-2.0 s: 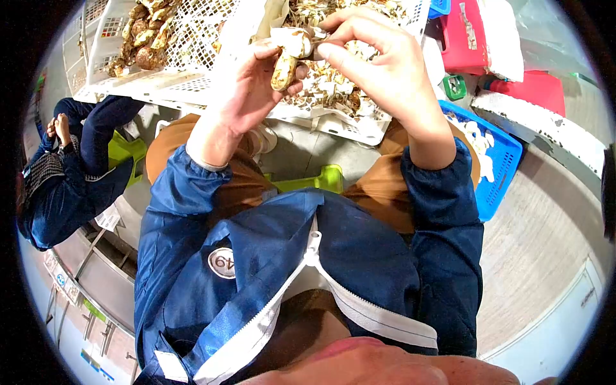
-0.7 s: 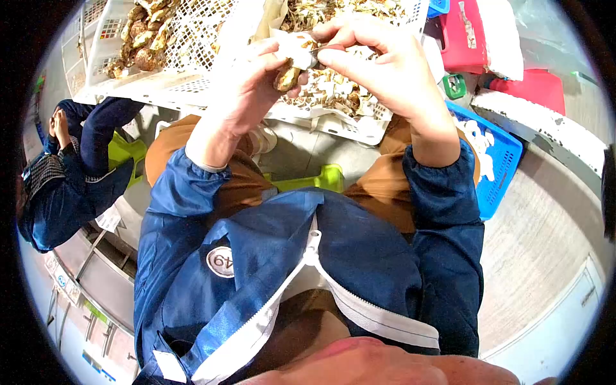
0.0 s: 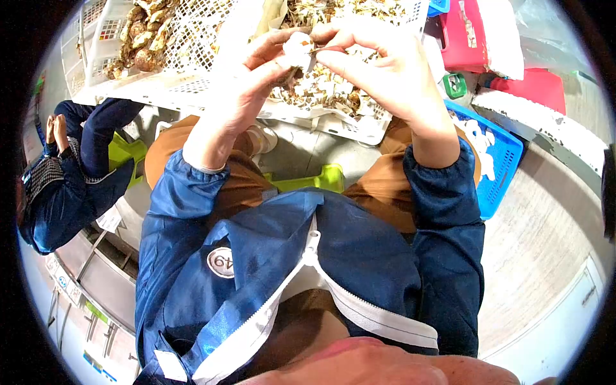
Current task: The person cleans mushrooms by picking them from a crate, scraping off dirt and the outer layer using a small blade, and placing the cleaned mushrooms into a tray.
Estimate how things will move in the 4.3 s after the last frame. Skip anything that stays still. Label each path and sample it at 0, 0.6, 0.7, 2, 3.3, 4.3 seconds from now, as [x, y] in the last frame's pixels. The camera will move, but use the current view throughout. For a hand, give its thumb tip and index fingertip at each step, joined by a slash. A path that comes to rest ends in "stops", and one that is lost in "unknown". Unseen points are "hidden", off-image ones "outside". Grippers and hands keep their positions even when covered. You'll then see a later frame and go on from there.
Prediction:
small slender mushroom: [298, 52] [302, 55] [298, 55] [272, 27] [295, 43] [289, 51]
small metal blade: [316, 50] [321, 43] [324, 37] [292, 49] [297, 56] [300, 49]
left hand: [285, 60]/[296, 36] [292, 64]/[298, 38] [286, 60]/[299, 39] [268, 34]/outside [273, 46]/[282, 54] [272, 43]/[301, 41]
right hand: [327, 55]/[328, 47] [333, 45]/[334, 41] [334, 43]/[334, 41] [300, 53]/[305, 53] [308, 60]/[318, 54] [312, 53]/[317, 45]

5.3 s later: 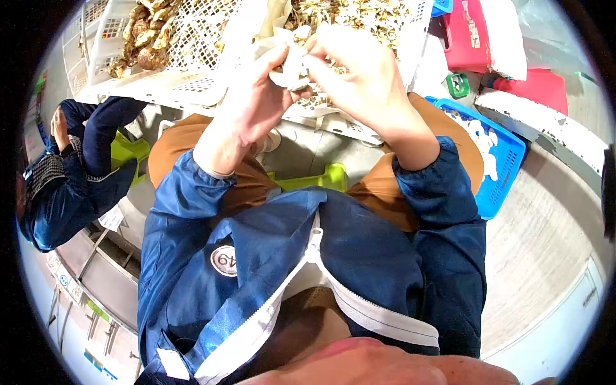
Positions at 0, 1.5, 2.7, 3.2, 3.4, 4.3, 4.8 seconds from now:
small metal blade: hidden [312, 45] [302, 66] [350, 18] [306, 54] [301, 62] [297, 59]
left hand: [278, 48]/[300, 43] [267, 44]/[289, 29] [279, 45]/[296, 33] [274, 46]/[294, 45] [273, 45]/[296, 39] [275, 43]/[296, 37] [269, 40]/[292, 29]
right hand: [318, 54]/[325, 50] [329, 55]/[336, 51] [310, 75]/[320, 68] [354, 22]/[361, 25] [320, 61]/[323, 55] [310, 69]/[312, 61] [307, 66]/[315, 61]

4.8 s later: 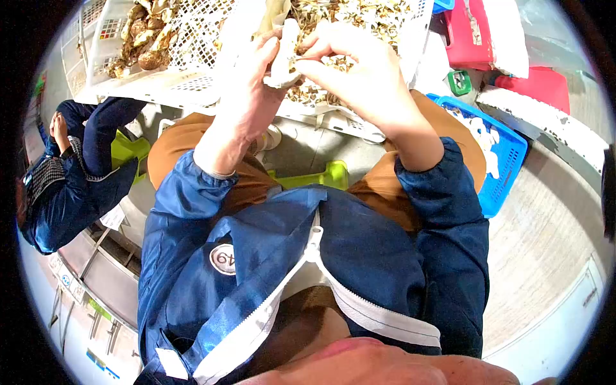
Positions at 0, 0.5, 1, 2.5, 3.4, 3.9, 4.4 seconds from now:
small metal blade: [296, 59] [314, 43] [310, 41] [298, 68] [316, 52] [308, 55] [301, 58]
left hand: [268, 39]/[292, 27] [267, 41]/[291, 32] [279, 46]/[292, 35] [275, 45]/[294, 39] [266, 44]/[294, 34] [291, 53]/[299, 34] [304, 65]/[298, 38]
right hand: [308, 66]/[315, 60] [325, 50]/[331, 45] [321, 50]/[326, 43] [316, 72]/[318, 65] [333, 58]/[338, 55] [314, 67]/[318, 59] [315, 64]/[318, 57]

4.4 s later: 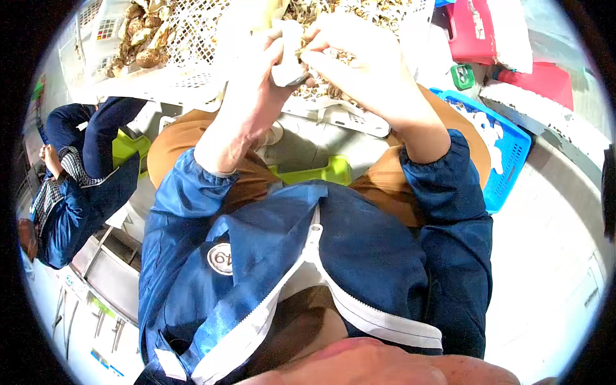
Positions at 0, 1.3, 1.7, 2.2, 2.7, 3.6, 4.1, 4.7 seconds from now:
small slender mushroom: [290, 56] [289, 60] [277, 54] [282, 45] [490, 133] hidden hidden hidden
large brown-capped mushroom: [152, 54] [152, 54] [152, 54] [152, 54] [152, 54] [152, 54] [149, 57] [119, 45]
small metal blade: [300, 52] hidden [350, 9] hidden hidden [491, 34] [261, 61] [307, 33]
left hand: [304, 59]/[297, 31] [271, 40]/[296, 31] [265, 33]/[300, 39] [267, 34]/[280, 25] [413, 146]/[423, 84] [117, 56]/[116, 51] [159, 51]/[145, 46] [153, 58]/outside
right hand: [315, 57]/[318, 51] [314, 61]/[318, 57] [364, 15]/[364, 18] [351, 0]/[343, 4] [535, 118]/[522, 112] [495, 57]/[485, 48] [270, 64]/[278, 65] [317, 41]/[323, 39]

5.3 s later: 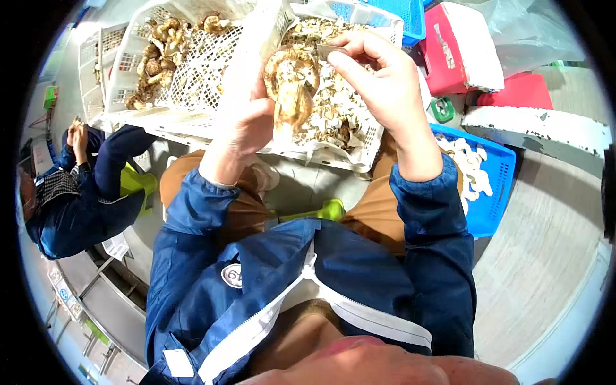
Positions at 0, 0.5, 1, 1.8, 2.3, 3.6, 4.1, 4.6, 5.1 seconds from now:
large brown-capped mushroom: [292, 89] [297, 91] [296, 94] [271, 109] [276, 108] [288, 107] [291, 112] [273, 124] [268, 110]
small metal blade: [325, 52] [305, 67] [304, 68] [322, 73] [297, 87] [302, 91] [304, 91] [305, 90] [319, 81]
left hand: [282, 99]/[287, 52] [270, 70]/[290, 58] [271, 73]/[290, 62] [265, 93]/[285, 81] [288, 95]/[288, 70] [285, 91]/[292, 78] [293, 100]/[294, 82] [278, 108]/[290, 87] [266, 95]/[277, 72]
right hand: [336, 58]/[343, 59] [314, 73]/[323, 70] [313, 73]/[317, 68] [330, 74]/[335, 76] [309, 90]/[312, 83] [315, 90]/[322, 88] [306, 96]/[309, 91] [316, 90]/[322, 92] [327, 83]/[335, 81]

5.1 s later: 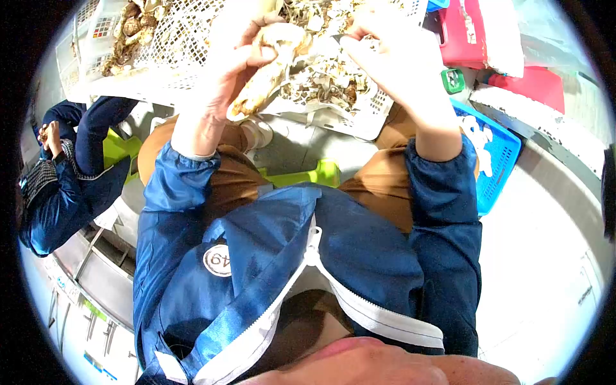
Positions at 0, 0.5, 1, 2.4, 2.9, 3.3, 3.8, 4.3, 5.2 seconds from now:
large brown-capped mushroom: [269, 70] [276, 70] [278, 68] [293, 79] [278, 59] [286, 51] [299, 58] [295, 59] [287, 47]
small metal blade: [339, 38] [318, 39] [334, 39] [326, 72] [350, 16] [316, 29] [317, 31] [318, 32] [310, 36]
left hand: [267, 51]/[282, 22] [281, 48]/[287, 21] [262, 74]/[278, 20] [272, 94]/[299, 39] [243, 45]/[281, 27] [267, 32]/[299, 28] [290, 40]/[298, 26] [290, 43]/[297, 27] [271, 42]/[286, 26]
right hand: [349, 41]/[360, 40] [328, 50]/[336, 42] [361, 35]/[366, 37] [344, 76]/[351, 73] [368, 23]/[374, 27] [328, 35]/[334, 36] [322, 37]/[329, 34] [327, 41]/[334, 40] [322, 41]/[335, 41]

